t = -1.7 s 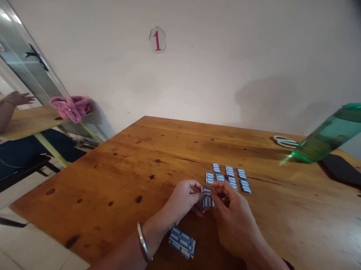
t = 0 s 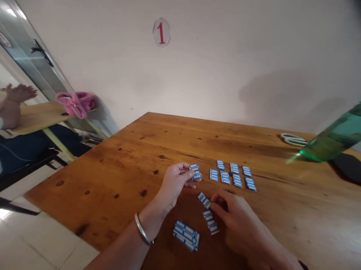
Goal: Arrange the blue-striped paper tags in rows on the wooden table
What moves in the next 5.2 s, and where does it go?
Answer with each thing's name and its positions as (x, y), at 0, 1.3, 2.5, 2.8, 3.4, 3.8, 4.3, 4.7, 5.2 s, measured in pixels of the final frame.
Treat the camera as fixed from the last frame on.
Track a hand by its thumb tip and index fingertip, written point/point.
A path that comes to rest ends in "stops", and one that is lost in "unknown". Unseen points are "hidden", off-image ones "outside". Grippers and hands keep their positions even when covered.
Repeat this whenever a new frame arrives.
large blue-striped tag sheet: (187, 235) (186, 231) (189, 224) (187, 228) (193, 210) (199, 202) (203, 204) (197, 228) (196, 221)
right hand: (211, 206)/(211, 212) (199, 237)/(194, 237) (197, 230)/(193, 226) (197, 230)/(193, 232) (197, 214)/(202, 223) (201, 201)/(207, 214) (203, 198)/(210, 211) (200, 223)/(202, 230) (200, 221)/(208, 236)

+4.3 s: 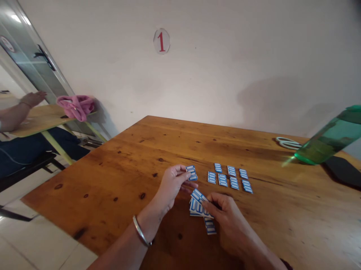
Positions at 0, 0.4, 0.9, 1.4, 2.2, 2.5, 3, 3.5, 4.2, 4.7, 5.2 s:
small stack of blue-striped tags: (192, 173) (191, 173) (191, 172) (191, 171) (190, 171) (190, 171) (193, 175) (213, 180) (213, 188) (211, 190) (214, 191)
large blue-striped tag sheet: (200, 205) (195, 230) (194, 223) (200, 234) (190, 239) stops
small blue-striped tag: hidden hidden hidden hidden hidden (194, 239) (192, 233) (218, 180) hidden hidden hidden
left hand: (193, 174)/(191, 174) (192, 173)/(191, 173) (193, 173)/(190, 174) (191, 172)/(191, 173) (190, 171)/(189, 172) (191, 172)/(189, 172) (194, 175)/(191, 173) (214, 182)/(206, 179) (214, 189)/(207, 183) (214, 191)/(207, 187) (213, 189)/(211, 190)
right hand: (201, 200)/(208, 213) (198, 225)/(200, 232) (197, 223)/(206, 238) (208, 233)/(215, 255) (212, 252)/(198, 234) (195, 243)/(190, 234) (197, 236)/(190, 229) (219, 179)/(218, 179) (216, 184)/(215, 190) (215, 187)/(214, 193) (214, 185)/(215, 190)

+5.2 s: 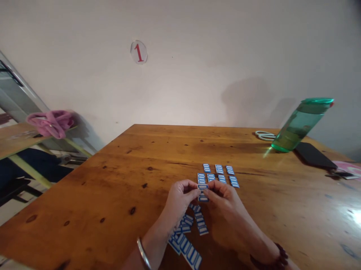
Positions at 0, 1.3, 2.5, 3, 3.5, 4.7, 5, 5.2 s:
small stack of blue-striped tags: (202, 193) (205, 190) (208, 192) (204, 191) (203, 189) stops
left hand: (202, 191)/(200, 192) (205, 189)/(201, 195) (205, 187)/(205, 195) (204, 188)/(201, 194) (200, 187)/(204, 190) (201, 186)/(195, 176) (200, 185)/(199, 187) (201, 185)/(198, 188)
right hand: (201, 188)/(204, 192) (204, 188)/(203, 190) (210, 188)/(207, 192) (205, 187)/(203, 188) (208, 186)/(206, 184) (209, 181)/(207, 183) (208, 181)/(208, 185) (209, 180)/(208, 186)

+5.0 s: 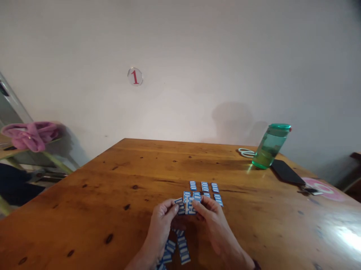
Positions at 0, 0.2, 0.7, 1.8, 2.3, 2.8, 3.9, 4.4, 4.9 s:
left hand: (183, 205)/(183, 208) (184, 205)/(183, 208) (185, 207)/(184, 210) (184, 207)/(183, 211) (186, 209)/(186, 211) (188, 210)/(188, 210) (189, 209)/(192, 214) (190, 211)/(192, 216) (183, 206)/(184, 212)
right hand: (191, 200)/(191, 205) (192, 200)/(191, 206) (190, 202)/(189, 204) (190, 203)/(189, 205) (189, 204)/(187, 207) (189, 206)/(187, 205) (188, 205)/(191, 210) (188, 205)/(190, 211) (190, 206)/(194, 214)

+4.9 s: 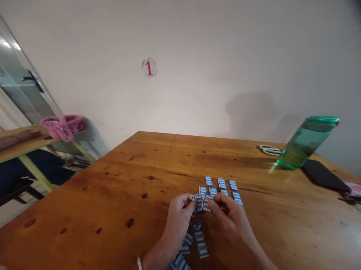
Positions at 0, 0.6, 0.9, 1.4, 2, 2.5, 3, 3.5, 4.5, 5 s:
small stack of blue-striped tags: (201, 203) (204, 207) (204, 207) (205, 209) (209, 207) (206, 206) (205, 208) (197, 198) (174, 185) (173, 184)
left hand: (201, 200)/(202, 206) (207, 205)/(207, 211) (208, 205)/(206, 212) (210, 206)/(203, 209) (209, 205)/(207, 208) (206, 203)/(207, 202) (206, 204)/(209, 201) (197, 195)/(200, 196) (175, 183)/(173, 184) (173, 182)/(171, 183)
right hand: (208, 201)/(212, 210) (206, 203)/(212, 211) (205, 204)/(210, 210) (205, 204)/(207, 210) (211, 201)/(211, 207) (207, 201)/(210, 208) (206, 201)/(209, 209) (204, 203)/(201, 206) (196, 235)/(179, 239) (188, 246)/(181, 241)

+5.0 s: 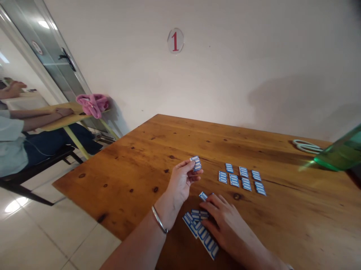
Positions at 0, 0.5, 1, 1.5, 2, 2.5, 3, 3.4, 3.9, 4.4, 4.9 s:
small stack of blue-striped tags: (196, 164) (196, 164) (197, 164) (197, 165) (198, 167) (204, 171) (208, 173) (202, 169) (202, 170) (203, 171) (211, 176)
small blue-striped tag: hidden hidden (214, 198) (213, 198) (221, 198) (225, 192) (224, 195) (218, 199) (218, 199) (218, 198) (216, 206)
left hand: (196, 161)/(194, 162) (197, 162)/(194, 163) (198, 162)/(195, 163) (198, 163)/(195, 163) (200, 165)/(196, 166) (204, 169)/(203, 169) (210, 171)/(207, 173) (204, 167)/(202, 168) (204, 167)/(202, 168) (205, 168)/(203, 169) (213, 172)/(209, 178)
right hand: (206, 216)/(199, 211) (211, 204)/(207, 207) (224, 214)/(220, 210) (221, 198)/(209, 191) (221, 192)/(220, 195) (224, 186)/(224, 188) (223, 189)/(221, 189) (206, 228)/(194, 225) (222, 197)/(214, 196) (220, 201)/(213, 193) (220, 200)/(216, 203)

